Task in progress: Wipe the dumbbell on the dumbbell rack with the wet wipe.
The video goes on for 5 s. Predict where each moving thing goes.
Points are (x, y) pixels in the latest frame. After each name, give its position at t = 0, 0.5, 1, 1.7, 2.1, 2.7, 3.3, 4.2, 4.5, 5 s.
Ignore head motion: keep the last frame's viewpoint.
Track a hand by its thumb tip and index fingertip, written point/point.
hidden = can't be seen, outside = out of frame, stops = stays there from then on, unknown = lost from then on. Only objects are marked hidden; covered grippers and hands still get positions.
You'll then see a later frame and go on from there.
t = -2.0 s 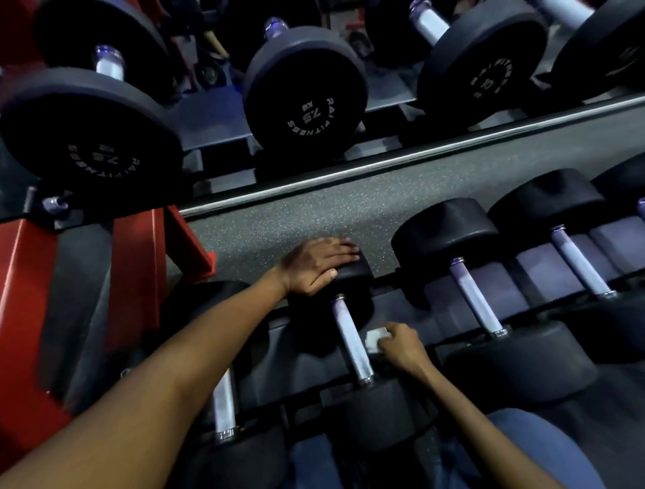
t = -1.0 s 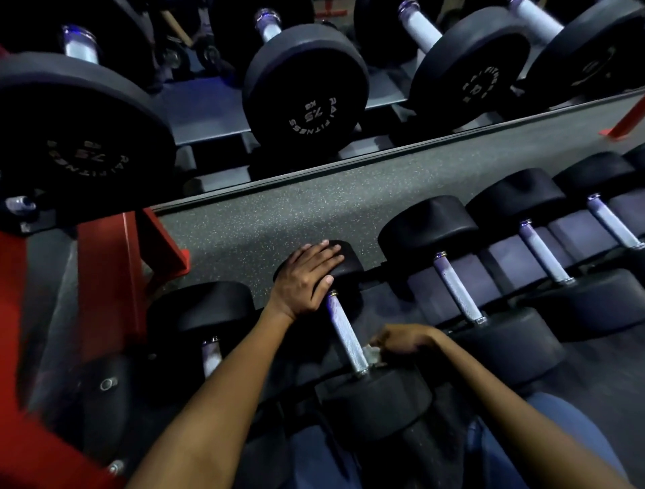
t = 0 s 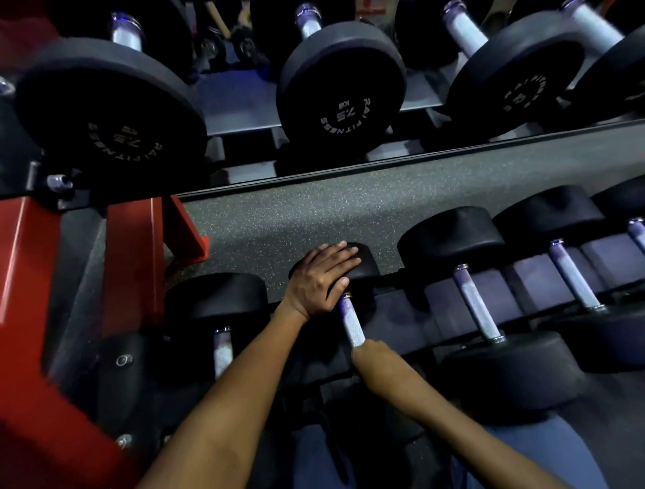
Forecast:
white wet wipe: (366, 367) (357, 373) (355, 370) (375, 352) (372, 347) (360, 308) (368, 352) (349, 333) (359, 338) (373, 345)
left hand: (346, 273)/(355, 255) (345, 274)/(354, 256) (344, 274)/(354, 255) (337, 277)/(341, 252) (246, 290)/(239, 274) (245, 288)/(235, 267) stops
right hand: (359, 354)/(355, 349) (368, 373)/(361, 370) (377, 373)/(355, 371) (380, 345)/(377, 347) (375, 346)/(372, 346) (366, 321)/(360, 323) (369, 351)/(373, 350) (372, 339)/(359, 342) (369, 351)/(356, 353) (352, 336)/(360, 341)

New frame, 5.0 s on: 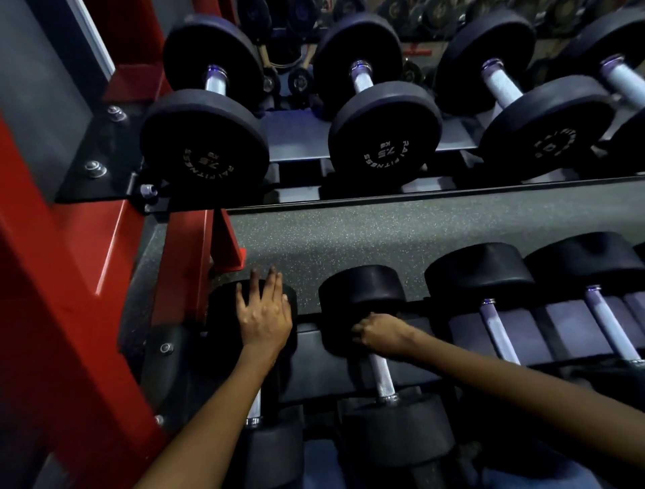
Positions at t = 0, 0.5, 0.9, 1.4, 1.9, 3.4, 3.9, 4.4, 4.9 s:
white wet wipe: (393, 366) (407, 376) (379, 324) (368, 316) (360, 329) (377, 325) (397, 317) (418, 309) (534, 346)
left hand: (280, 295)/(273, 278) (280, 295)/(273, 276) (280, 295)/(274, 278) (280, 296)/(275, 278) (281, 296)/(276, 278) (280, 296)/(276, 277) (280, 293)/(277, 273) (377, 295)/(371, 273) (405, 296)/(396, 285)
right hand: (373, 354)/(381, 361) (416, 370)/(393, 373) (382, 338)/(372, 331) (347, 335)/(375, 321) (373, 330)/(368, 327) (361, 319)/(361, 321) (357, 326)/(358, 322) (423, 313)/(416, 311) (545, 344)/(540, 345)

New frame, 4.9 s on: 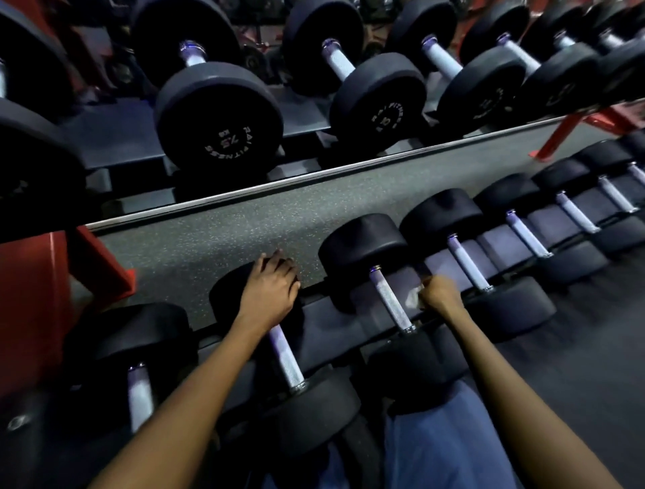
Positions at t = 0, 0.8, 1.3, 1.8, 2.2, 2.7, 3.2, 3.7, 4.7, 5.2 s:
white wet wipe: (414, 297) (411, 317) (406, 324) (401, 331) (393, 325) (394, 325) (406, 312) stops
left hand: (296, 283)/(289, 274) (297, 283)/(289, 269) (297, 281)/(290, 270) (295, 283)/(289, 271) (298, 281)/(289, 272) (293, 293)/(287, 279) (307, 278)/(299, 262) (304, 279)/(296, 264) (391, 247)/(377, 225) (387, 249)/(377, 230)
right hand: (421, 294)/(419, 295) (415, 320)/(414, 323) (380, 312)/(379, 313) (410, 333)/(402, 334) (401, 330)/(402, 332) (401, 333)/(401, 326) (405, 329)/(412, 318) (410, 326)/(417, 318) (411, 310)/(410, 303) (408, 314)/(412, 305)

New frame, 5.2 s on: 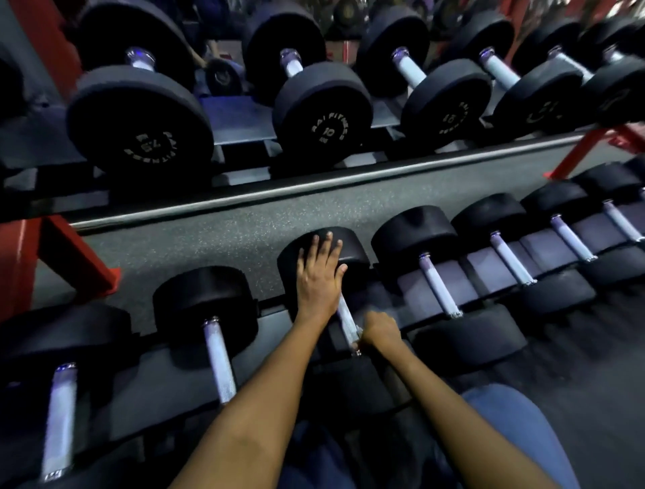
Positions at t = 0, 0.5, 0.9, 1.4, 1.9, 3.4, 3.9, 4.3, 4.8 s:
white wet wipe: (357, 334) (359, 334) (354, 316) (347, 293) (350, 308) hidden hidden (388, 324) (345, 317)
left hand: (341, 266)/(336, 244) (267, 271)/(249, 248) (225, 282)/(207, 265) (224, 283)/(210, 270) stops
right hand: (362, 337)/(369, 327) (355, 344)/(367, 339) (363, 324)/(360, 329) (356, 300)/(349, 302) (351, 315)/(347, 319) (348, 328)/(347, 332) (335, 330)/(335, 331) (384, 320)/(376, 328) (355, 315)/(345, 313)

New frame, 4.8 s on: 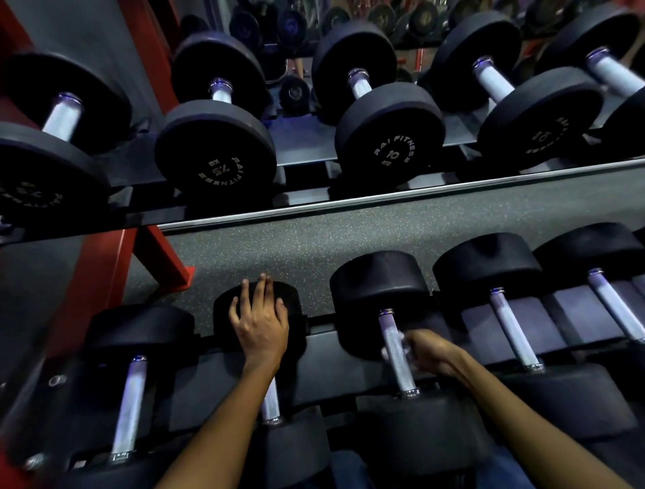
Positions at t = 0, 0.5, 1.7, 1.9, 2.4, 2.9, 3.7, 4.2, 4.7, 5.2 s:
white wet wipe: (397, 349) hidden hidden hidden (414, 323) (384, 322) (455, 315) (471, 324) (512, 342) (557, 321)
left hand: (275, 299)/(266, 283) (274, 298)/(267, 282) (274, 298)/(266, 281) (274, 299)/(267, 282) (275, 299)/(267, 281) (276, 299)/(269, 283) (399, 278)/(380, 251) (400, 277)/(382, 251) (399, 281)/(383, 255) (410, 270)/(380, 250)
right hand: (408, 348)/(397, 346) (373, 323)/(375, 321) (384, 331)/(378, 330) (399, 327)/(390, 330) (414, 321)/(420, 324) (396, 324)/(387, 322) (456, 322)/(450, 321) (482, 330)/(470, 327) (516, 351)/(507, 337) (562, 322)/(554, 319)

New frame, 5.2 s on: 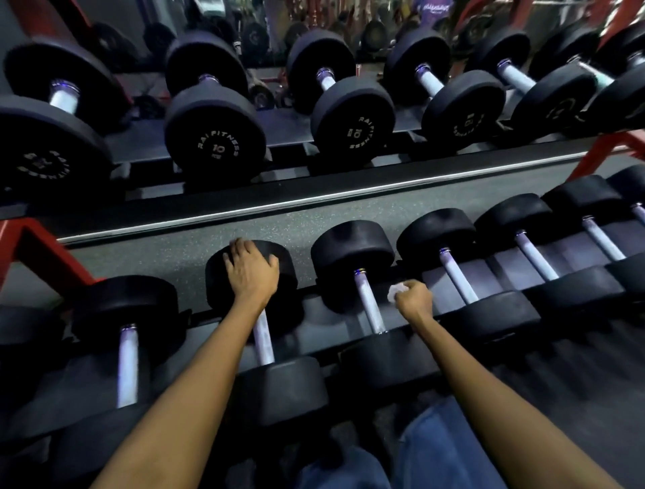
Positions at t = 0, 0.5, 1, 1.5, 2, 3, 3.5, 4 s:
white wet wipe: (397, 292) (387, 317) (390, 319) (385, 320) (380, 321) (369, 323) (389, 316) (375, 286)
left hand: (269, 256)/(245, 240) (274, 264)/(257, 246) stops
right hand: (399, 292)/(397, 291) (397, 320)/(391, 322) (397, 319)/(394, 324) (386, 329)/(395, 327) (365, 327)/(367, 329) (385, 324)/(368, 327) (391, 314)/(387, 317) (384, 291)/(377, 293)

